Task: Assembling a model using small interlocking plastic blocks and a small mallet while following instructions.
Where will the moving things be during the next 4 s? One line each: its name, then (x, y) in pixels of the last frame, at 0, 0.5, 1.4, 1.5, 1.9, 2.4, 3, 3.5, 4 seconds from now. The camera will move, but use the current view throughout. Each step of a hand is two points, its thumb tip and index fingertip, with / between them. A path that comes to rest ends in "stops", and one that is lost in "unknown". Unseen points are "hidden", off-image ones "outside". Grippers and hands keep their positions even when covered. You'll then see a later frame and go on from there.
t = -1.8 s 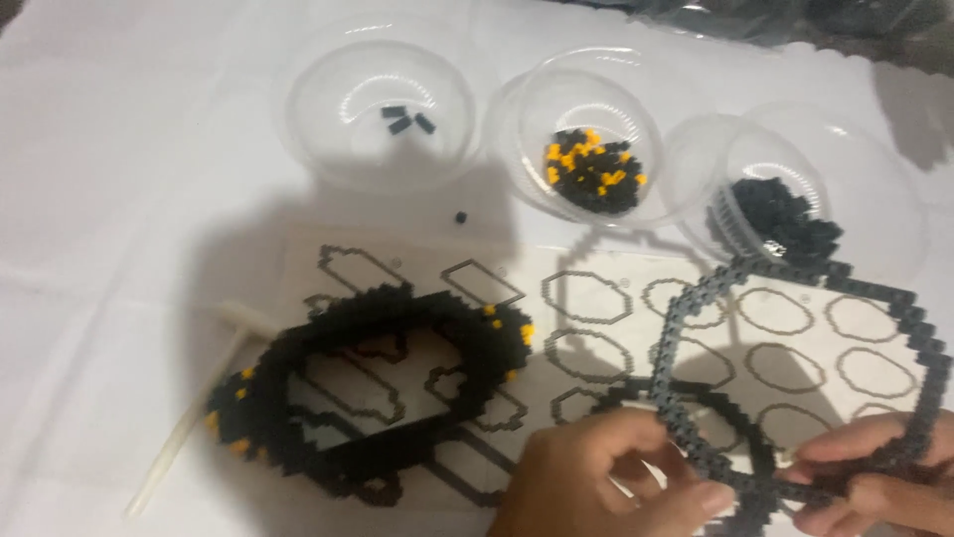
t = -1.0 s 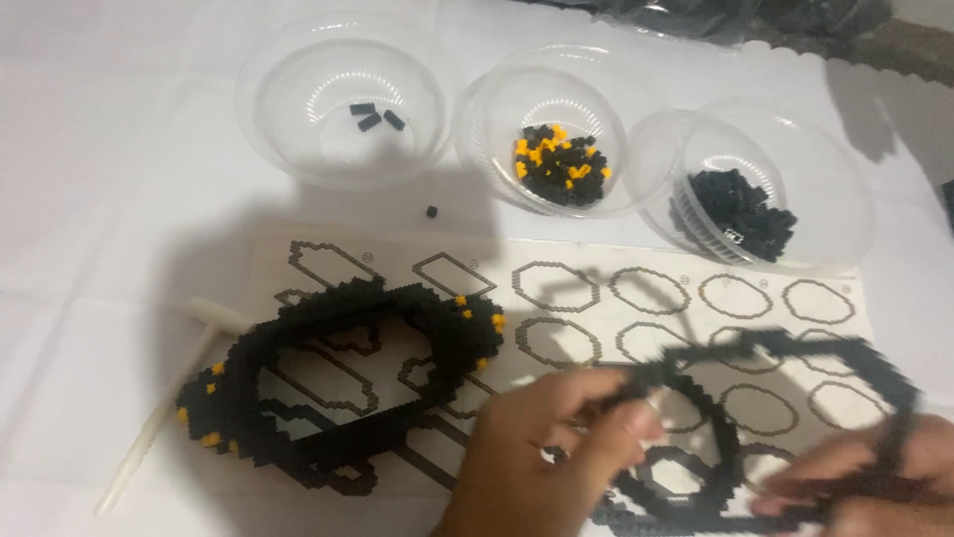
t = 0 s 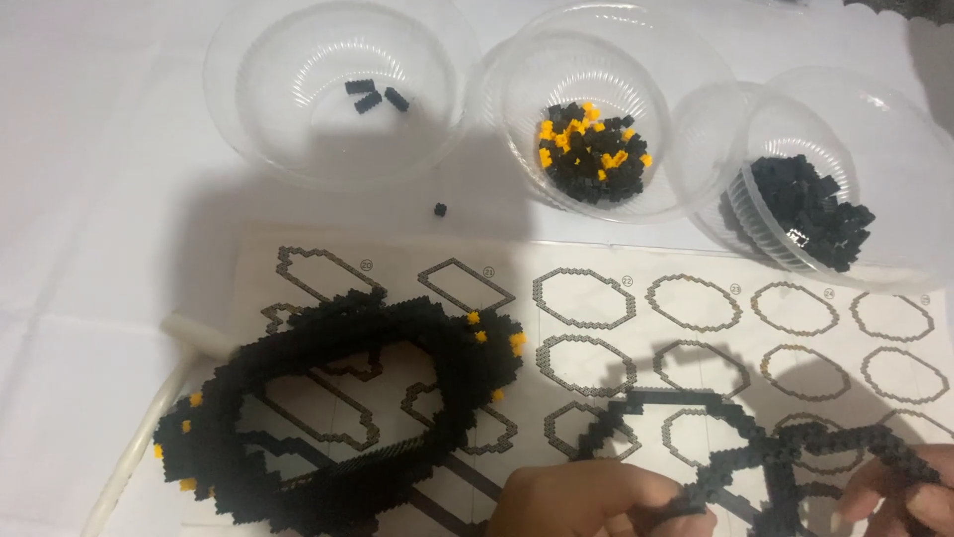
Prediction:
thin black block ring: (820, 485) (807, 457) (814, 454) (817, 457) (817, 450) (815, 432) (814, 435) (837, 459) (818, 398)
left hand: (709, 515)/outside (712, 525)/(700, 481) outside/(710, 513) outside/(717, 514) (711, 528)/(712, 498) (717, 533)/(706, 468) outside/(677, 511) outside/(716, 519) outside/(708, 516)
right hand: (899, 475)/(841, 498) (912, 457)/(855, 470) (942, 415)/(862, 419) (953, 418)/(869, 419) outside/(874, 425) outside/(877, 430) outside/(869, 429) outside outside

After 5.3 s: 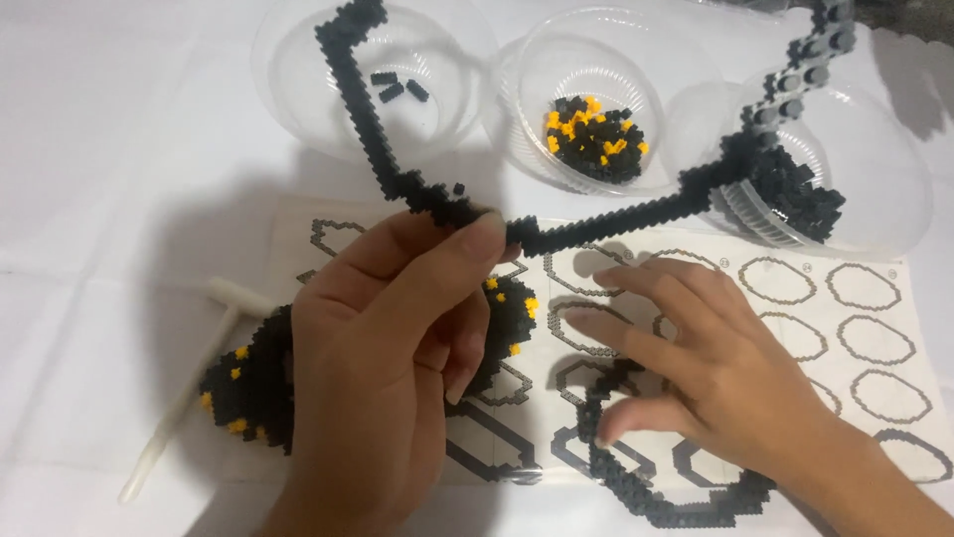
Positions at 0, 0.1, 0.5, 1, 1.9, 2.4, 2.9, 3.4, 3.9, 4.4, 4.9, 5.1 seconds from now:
thin black block ring: (581, 104) (581, 107) (587, 121) (605, 139) (615, 161) (757, 311) (741, 420) (721, 421) (700, 416) (693, 416) (703, 411) (699, 409)
black block base ring: (678, 445) (678, 445) (675, 436) (679, 413) (685, 402) (693, 410) stops
left hand: (488, 239)/(489, 237) (488, 240)/(492, 232) (497, 243)/(497, 233) (510, 256)/(510, 243) (519, 264)/(523, 264) (651, 422)/(634, 424) (698, 439)/(683, 446) (632, 441)/(618, 454) (598, 450)/(581, 470) (585, 453)/(554, 479) (659, 516)/(648, 466) (622, 493)/(631, 466)
right hand: (596, 439)/(575, 315) (599, 459)/(564, 328) outside/(651, 464) (651, 508)/(652, 464) outside/(677, 466) (913, 400)/(859, 409) (889, 336)/(852, 339) (797, 350)/(781, 339) (768, 370)/(764, 352) (764, 376)/(759, 351) (761, 370)/(756, 360) (757, 370)/(753, 359)

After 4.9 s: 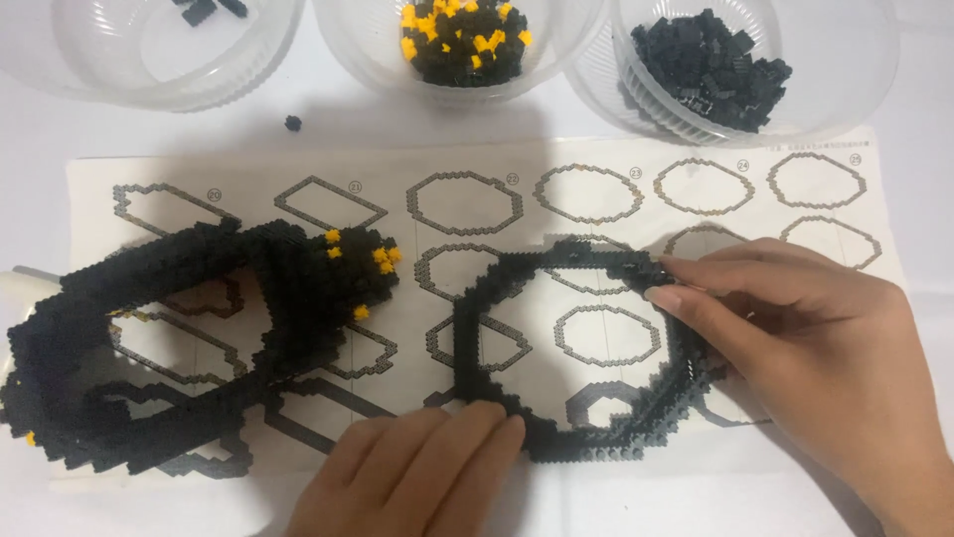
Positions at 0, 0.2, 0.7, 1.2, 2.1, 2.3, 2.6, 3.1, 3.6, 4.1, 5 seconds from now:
left hand: (503, 489)/(513, 425) (468, 464)/(495, 427) (496, 443)/(499, 438) (507, 495)/(496, 462) (493, 477)/(499, 468) (489, 474)/(495, 466) (512, 462)/(531, 437) (512, 449)/(520, 439) (510, 476)/(520, 439) (498, 487)/(520, 442) outside
right hand: (665, 295)/(662, 283) (660, 296)/(659, 282) (657, 305)/(661, 272) (669, 309)/(676, 272) (689, 294)/(696, 264) (683, 299)/(687, 269) (672, 295)/(681, 269) (672, 302)/(678, 258) (652, 487)/(670, 433) (641, 486)/(668, 438) (672, 478)/(679, 436)

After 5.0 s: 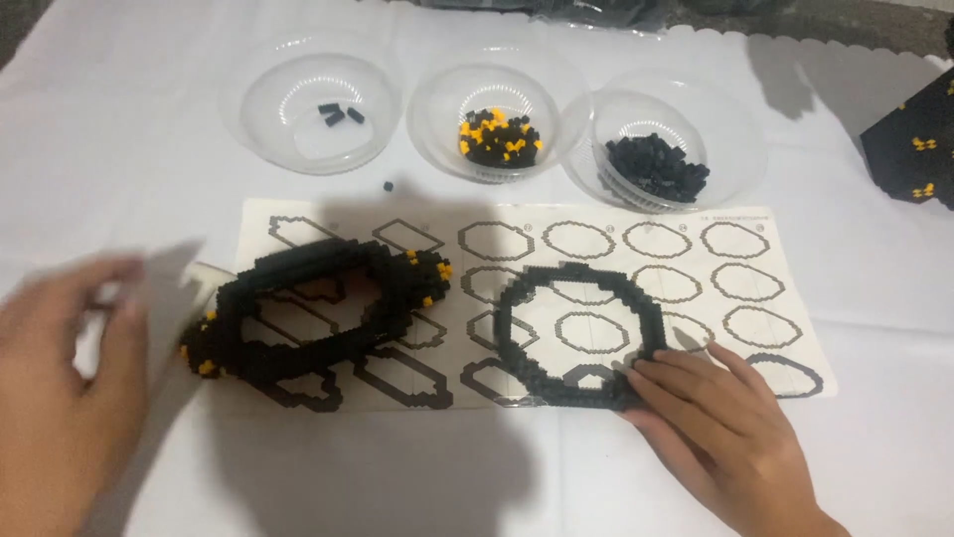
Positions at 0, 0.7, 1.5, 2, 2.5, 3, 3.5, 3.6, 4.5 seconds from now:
thin black block ring: (580, 336) (596, 337) (610, 315) (596, 323) (585, 349) (592, 361) (591, 361) (593, 359) (584, 347)
black block base ring: (580, 337) (596, 339) (609, 322) (596, 330) (585, 352) (592, 361) (590, 362) (593, 359) (581, 350)
left hand: (124, 313)/(136, 261) (554, 353)/(517, 281) (596, 238)/(620, 218) (575, 240)/(604, 222) (564, 258)/(589, 231) (537, 294)/(537, 278) (225, 375)/(243, 360) (413, 402)/(440, 364) (588, 264)/(597, 242)
right hand: (631, 415)/(632, 380) (561, 297)/(541, 251) (634, 276)/(603, 258) (633, 281)/(599, 234) (611, 292)/(573, 257) (602, 298)/(565, 253) (595, 297)/(569, 273) (596, 294)/(570, 268) (593, 301)/(582, 245)

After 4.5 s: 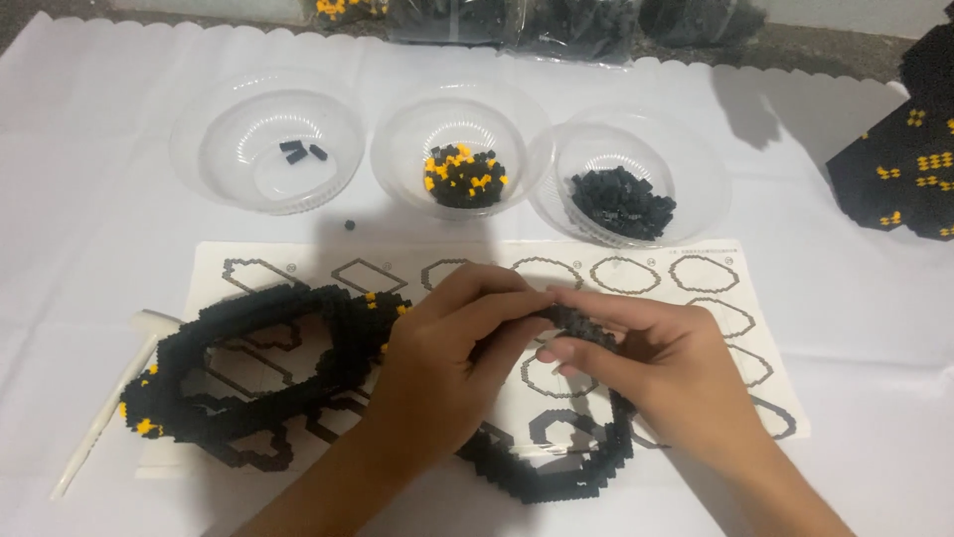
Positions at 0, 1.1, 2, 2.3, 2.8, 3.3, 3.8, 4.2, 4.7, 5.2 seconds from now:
thin black block ring: (543, 403) (575, 399) (578, 400) (571, 390) (560, 397) (562, 430) (539, 415) (571, 409) (564, 387) (568, 384)
black block base ring: (543, 403) (575, 402) (578, 403) (571, 393) (560, 400) (562, 432) (539, 413) (570, 409) (564, 389) (568, 386)
small white plastic mallet: (110, 397) (110, 397) (110, 397) (110, 397) (110, 397) (110, 397) (110, 397) (117, 392) (122, 389) (79, 339)
left hand: (541, 318)/(550, 295) (586, 382)/(579, 332) (604, 468)/(595, 420) (608, 459)/(593, 417) (513, 536)/(599, 509) (572, 371)/(575, 333) (535, 331)/(537, 304) (240, 351)/(247, 318) (106, 416)/(117, 360) (58, 440)/(66, 374)
right hand: (553, 351)/(544, 289) (600, 401)/(627, 315) (637, 460)/(637, 420) (631, 444)/(635, 410) (633, 483)/(638, 443) (592, 388)/(591, 362) (556, 360)/(539, 333) (563, 319)/(545, 319) (542, 311)/(527, 291) (547, 319)/(529, 278)

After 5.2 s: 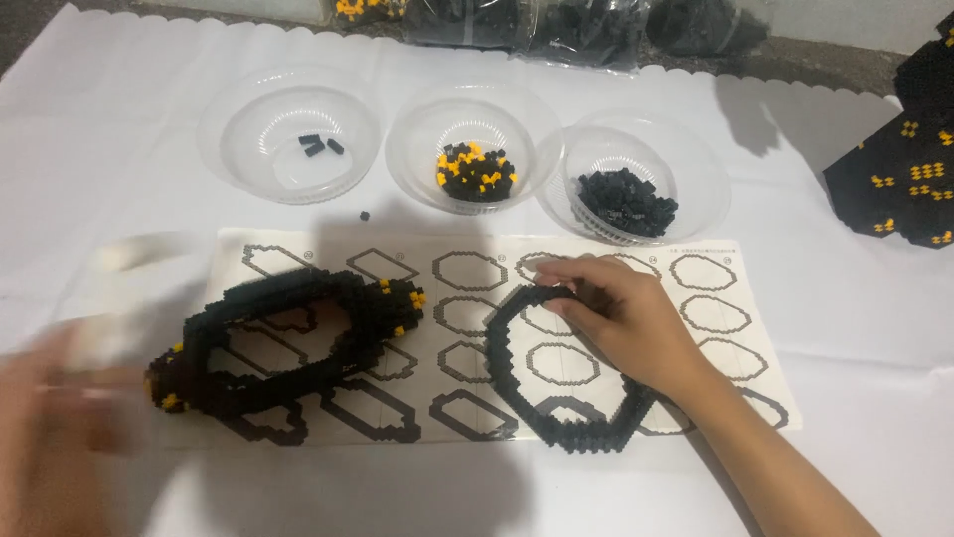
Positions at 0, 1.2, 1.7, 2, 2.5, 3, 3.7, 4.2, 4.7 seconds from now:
thin black block ring: (569, 368) (567, 369) (573, 371) (572, 372) (567, 355) (566, 352) (566, 349) (565, 345) (556, 337)
black block base ring: (569, 370) (567, 370) (573, 372) (572, 373) (567, 357) (566, 354) (566, 350) (565, 346) (556, 338)
small white plastic mallet: (97, 321) (508, 316) (526, 305) (532, 315) (527, 294) (537, 293) (562, 296) (552, 303) (567, 302)
left hand: (74, 416)/(83, 353) (458, 364)/(512, 282) (474, 349)/(524, 292) (495, 349)/(517, 297) (493, 349)/(514, 283) (496, 339)/(523, 276) (512, 333)/(549, 282) (511, 343)/(539, 294) (526, 336)/(562, 280)
right hand: (551, 308)/(535, 268) (576, 327)/(556, 275) (571, 329)/(561, 284) (615, 365)/(591, 287) (611, 330)/(589, 274) (604, 320)/(583, 276) (612, 349)/(594, 273) (613, 338)/(594, 274) (620, 318)/(602, 268)

